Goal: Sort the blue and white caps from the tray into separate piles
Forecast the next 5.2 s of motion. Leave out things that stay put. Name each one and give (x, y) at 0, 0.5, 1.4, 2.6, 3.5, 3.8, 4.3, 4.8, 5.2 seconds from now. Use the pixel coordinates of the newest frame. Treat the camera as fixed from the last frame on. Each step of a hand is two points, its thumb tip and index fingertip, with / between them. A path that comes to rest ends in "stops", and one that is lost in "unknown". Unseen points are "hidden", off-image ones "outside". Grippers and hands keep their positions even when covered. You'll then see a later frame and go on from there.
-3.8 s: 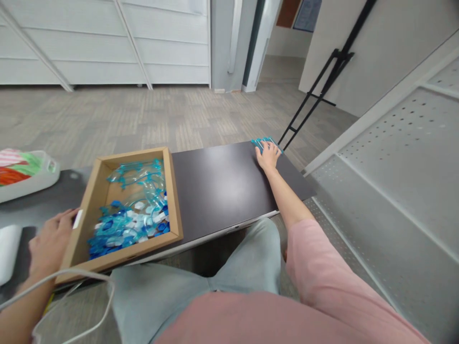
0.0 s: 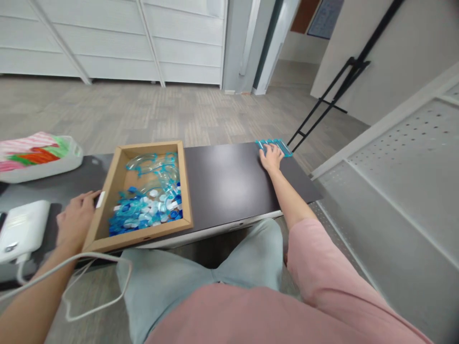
slightly curved clear blue tube: hidden (170, 176) (188, 156) (252, 148) stops
slightly curved clear blue tube: (142, 162) (142, 162) (142, 162) (142, 162) (142, 162) (142, 162) (158, 153) (194, 166) (200, 165)
left hand: (95, 202)/(102, 193) (106, 202)/(107, 190) (102, 201)/(104, 191) (96, 204)/(102, 186) (104, 202)/(106, 190) (107, 201)/(108, 189) stops
right hand: (264, 151)/(264, 146) (176, 169)/(178, 165) (188, 152)/(182, 148) (250, 151)/(248, 151) (169, 165)/(163, 155) (160, 162)/(154, 155) (167, 145)/(171, 151) (198, 169)/(198, 169) (206, 167)/(206, 167)

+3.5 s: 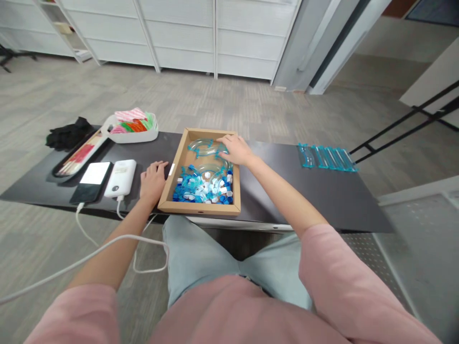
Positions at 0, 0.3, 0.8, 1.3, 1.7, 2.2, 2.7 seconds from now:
slightly curved clear blue tube: (201, 145) (201, 145) (218, 140) (249, 159) (255, 159) (276, 159) (296, 152)
right hand: (221, 153)/(217, 143) (214, 149)/(209, 142) (229, 134)/(227, 141) (252, 163)/(249, 162) (259, 163)/(257, 162) (276, 163)/(275, 159) (290, 159)/(293, 152)

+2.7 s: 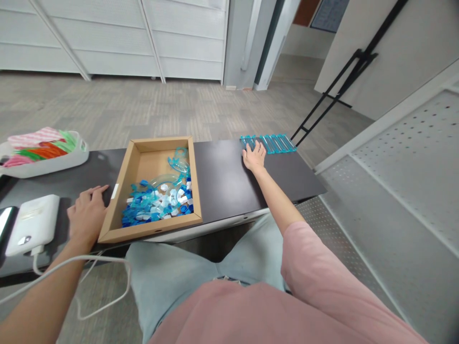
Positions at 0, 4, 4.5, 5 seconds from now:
straight clear blue tube: (267, 144) (275, 157) (259, 186) (259, 186)
row of straight clear blue tubes: (282, 143) (289, 157) (283, 179) (286, 180)
slightly curved clear blue tube: (247, 144) (237, 152) stops
right hand: (244, 151)/(246, 145) (276, 169)/(282, 166) (274, 196)/(276, 190) (255, 162)/(260, 159)

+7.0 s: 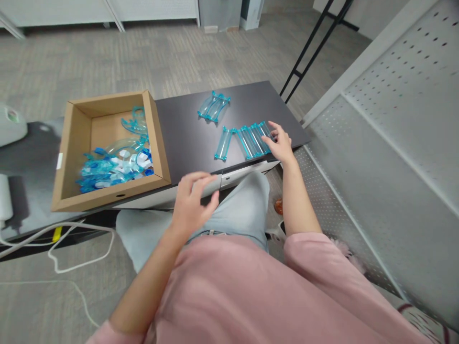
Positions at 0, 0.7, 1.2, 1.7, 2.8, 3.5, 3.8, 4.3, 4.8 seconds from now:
straight clear blue tube: (223, 143) (223, 144) (222, 145) (226, 144) (248, 96) stops
row of straight clear blue tubes: (255, 140) (246, 144) (245, 144) (251, 138) (268, 91) stops
slightly curved clear blue tube: (218, 108) (218, 108) (218, 108) (218, 108) (218, 108) (222, 102) (228, 101) (238, 95) (236, 94)
slightly curved clear blue tube: (208, 105) (208, 105) (208, 105) (208, 105) (208, 105) (209, 105) (219, 103) (227, 98) (226, 97)
left hand: (213, 196)/(218, 182) (216, 160)/(219, 160) (217, 161)/(220, 158) (215, 161)/(217, 153) (212, 164)/(215, 150) (213, 164)/(218, 149) (214, 164)/(219, 148) stops
right hand: (262, 136)/(264, 126) (254, 147)/(252, 143) (258, 144)/(253, 139) (231, 153)/(229, 141) (255, 101)/(251, 93) (202, 120)/(203, 116) (222, 118)/(219, 111) (234, 113)/(225, 105) (220, 117)/(208, 107)

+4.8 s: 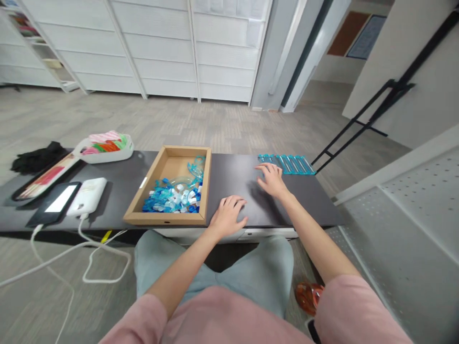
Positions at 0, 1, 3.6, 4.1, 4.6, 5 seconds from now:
clear blue elbow tube: (195, 169) (194, 161) (326, 204) (324, 201) (328, 206) (331, 206)
left hand: (246, 217)/(254, 205) (137, 183)/(136, 179) unknown
right hand: (257, 178)/(249, 168) (197, 161)/(197, 165) (321, 208)/(333, 197) (323, 203)/(323, 206) (328, 203)/(330, 201) (232, 181)/(230, 167)

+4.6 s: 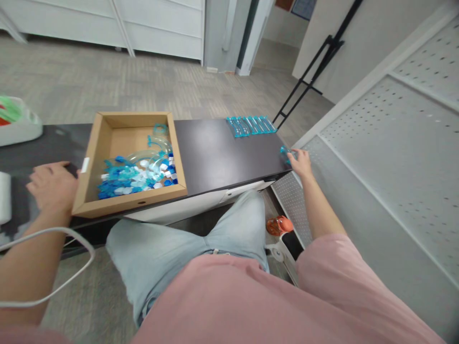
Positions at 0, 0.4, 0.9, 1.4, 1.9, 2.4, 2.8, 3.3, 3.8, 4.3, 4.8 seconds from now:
short clear blue tube connector: hidden hidden (121, 170) (156, 99) (227, 115) (223, 122) stops
short clear blue tube connector: (161, 130) (161, 130) (161, 130) (161, 130) (161, 130) (161, 130) (161, 127) (172, 99) (225, 131) stops
left hand: (74, 174)/(56, 165) (83, 170)/(70, 164) (84, 172)/(74, 163) (83, 171)/(73, 164) (77, 170)/(65, 165) (74, 170)/(59, 162) (83, 172)/(62, 161) (85, 171)/(63, 161) (77, 171)/(62, 164) (70, 170)/(62, 164) (69, 173)/(67, 165)
right hand: (289, 153)/(290, 151) (208, 144)/(203, 130) (123, 180)/(124, 168) (164, 105)/(167, 96) (224, 120)/(225, 112) (225, 124)/(221, 113) (158, 129)/(159, 125) (168, 110)/(169, 97) (227, 138)/(223, 130) (226, 137)/(219, 125) (224, 138)/(220, 124)

